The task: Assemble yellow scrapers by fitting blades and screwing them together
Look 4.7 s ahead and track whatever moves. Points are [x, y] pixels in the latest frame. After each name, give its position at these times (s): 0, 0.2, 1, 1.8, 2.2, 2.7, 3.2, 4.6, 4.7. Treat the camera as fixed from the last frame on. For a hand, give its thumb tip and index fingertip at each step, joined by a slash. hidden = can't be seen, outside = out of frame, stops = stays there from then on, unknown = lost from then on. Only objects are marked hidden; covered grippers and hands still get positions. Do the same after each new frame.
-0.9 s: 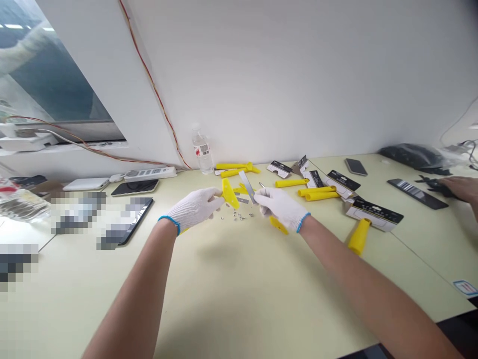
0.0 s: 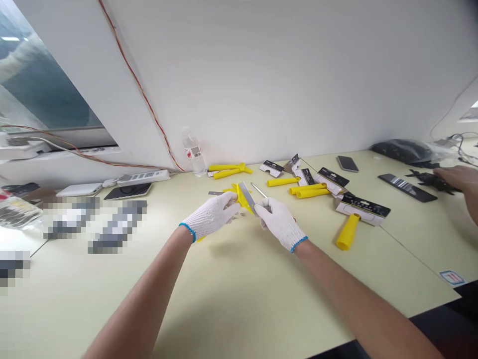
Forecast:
right hand: [434, 157]/[443, 171] [453, 163]/[447, 171] [270, 194]/[258, 207] [266, 197]/[257, 205] [270, 194]/[258, 204] [450, 160]/[453, 176] [331, 186]/[305, 200] [252, 210]/[253, 217] [253, 213]/[253, 218]

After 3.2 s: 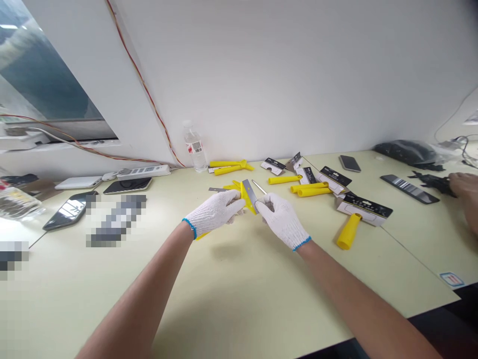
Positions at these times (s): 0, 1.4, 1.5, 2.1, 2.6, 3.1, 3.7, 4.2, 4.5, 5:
yellow scraper handle: [243, 196] [243, 200] [243, 200] [243, 202] [244, 205] [243, 205] [244, 204] [243, 203] [235, 200] [215, 193]
metal scraper blade: [250, 194] [249, 199] [249, 199] [249, 199] [251, 204] [250, 204] [251, 203] [251, 202] [243, 198] [223, 190]
left hand: [245, 203]/[237, 212] [244, 206]/[240, 215] [243, 206]/[239, 216] [244, 207]/[240, 216] [246, 209]/[237, 219] [246, 209]/[238, 218] [245, 209]/[238, 220] [244, 210]/[237, 221] [234, 203]/[230, 215] [217, 197]/[212, 208]
right hand: [334, 185]/[307, 199] [253, 207]/[253, 214] [254, 210]/[254, 216] [254, 209]/[251, 215] [254, 208]/[254, 217] [254, 205]/[254, 217] [246, 218]/[250, 231] [247, 216]/[250, 230] [254, 204]/[251, 218] [265, 208]/[277, 211]

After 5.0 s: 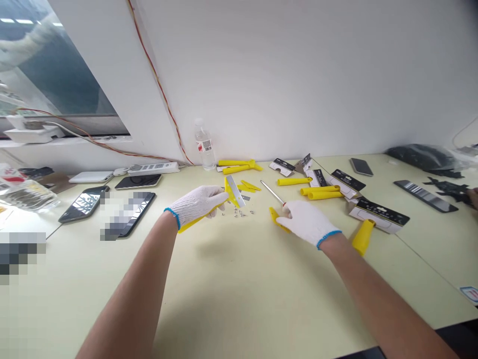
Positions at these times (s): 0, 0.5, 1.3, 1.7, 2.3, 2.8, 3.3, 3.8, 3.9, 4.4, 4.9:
yellow scraper handle: [228, 193] [234, 201] [253, 210] [253, 210] [255, 208] [255, 208] [256, 208] [257, 210] [257, 210] [258, 209] [253, 206]
yellow clamp plate: [279, 219] [269, 218] [260, 211] [260, 211] [260, 210] [260, 210] [261, 210] [262, 212] [262, 212] [263, 212] [257, 209]
metal scraper blade: [235, 190] [242, 199] [261, 197] [262, 198] [263, 197] [263, 196] [264, 197] [266, 202] [266, 202] [267, 204] [261, 204]
left hand: [230, 197]/[224, 207] [236, 201]/[229, 213] [254, 218]/[249, 224] [254, 218]/[248, 224] [256, 213]/[247, 222] [256, 213]/[249, 223] [258, 213]/[250, 222] [260, 213]/[250, 224] [259, 213]/[248, 224] [263, 212]/[249, 222] [257, 208]/[241, 218]
right hand: [276, 210]/[287, 213] [273, 220]/[280, 217] [260, 211]/[262, 214] [263, 209]/[263, 212] [263, 208]/[263, 214] [263, 208]/[264, 214] [264, 205]/[265, 211] [262, 208]/[268, 219] [262, 210]/[268, 221] [263, 209]/[265, 219] [262, 213]/[263, 227]

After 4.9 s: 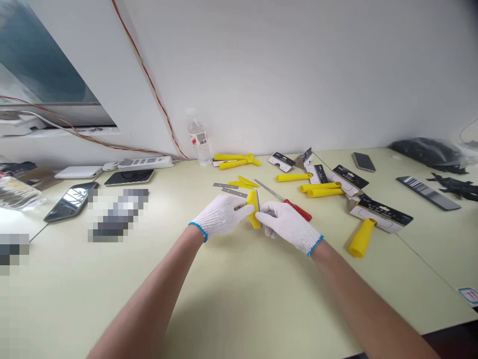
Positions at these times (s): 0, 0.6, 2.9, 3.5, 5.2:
yellow scraper handle: [249, 205] [251, 206] [223, 190] [223, 191] [208, 186]
yellow clamp plate: [254, 208] [255, 208] [228, 192] [228, 193] [213, 187]
metal scraper blade: [258, 203] [260, 204] [233, 191] [233, 192] [217, 185]
left hand: [253, 208]/[237, 218] [253, 207]/[236, 216] [227, 192]/[216, 206] [228, 193]/[216, 206] [212, 187]/[202, 201]
right hand: [259, 213]/[259, 227] [258, 216]/[261, 225] [247, 218]/[254, 225] [257, 222]/[261, 220] unknown

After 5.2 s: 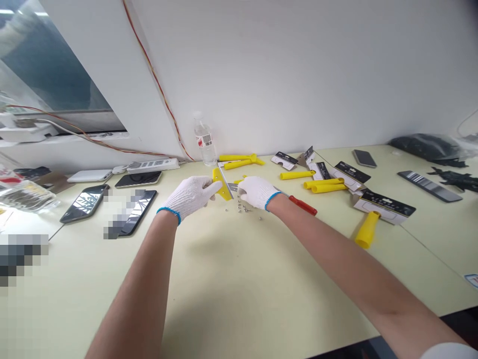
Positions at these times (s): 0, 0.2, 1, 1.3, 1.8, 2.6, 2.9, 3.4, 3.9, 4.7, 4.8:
yellow scraper handle: [217, 183] [217, 182] [235, 196] [241, 201] stops
yellow clamp plate: [222, 184] [222, 184] [238, 197] [244, 200] stops
metal scraper blade: [226, 182] [226, 182] [243, 201] [249, 203] [252, 204] [252, 204] [252, 201] [251, 202] [251, 202] stops
left hand: [222, 184]/[212, 198] [222, 185]/[212, 199] [237, 193]/[228, 205] [244, 193]/[233, 205] [244, 194]/[236, 205] [244, 194]/[236, 205] [244, 193]/[234, 204] [244, 194]/[232, 205] [244, 195]/[233, 205] [245, 194]/[237, 205] [245, 194]/[237, 205]

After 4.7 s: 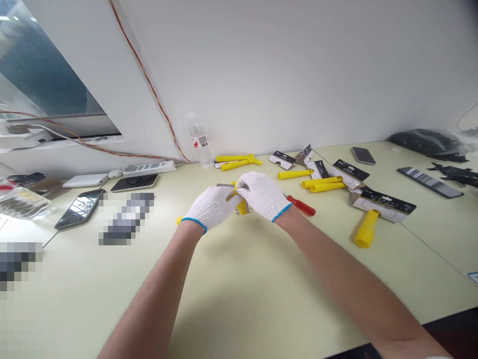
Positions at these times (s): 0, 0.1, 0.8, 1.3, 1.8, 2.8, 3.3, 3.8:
right hand: [229, 187]/[239, 188] [229, 185]/[237, 189] [233, 175]/[239, 191] [247, 169]/[247, 193] [237, 183]/[241, 195] [238, 178]/[240, 181] [339, 177]/[309, 197] [476, 172]/[469, 189]

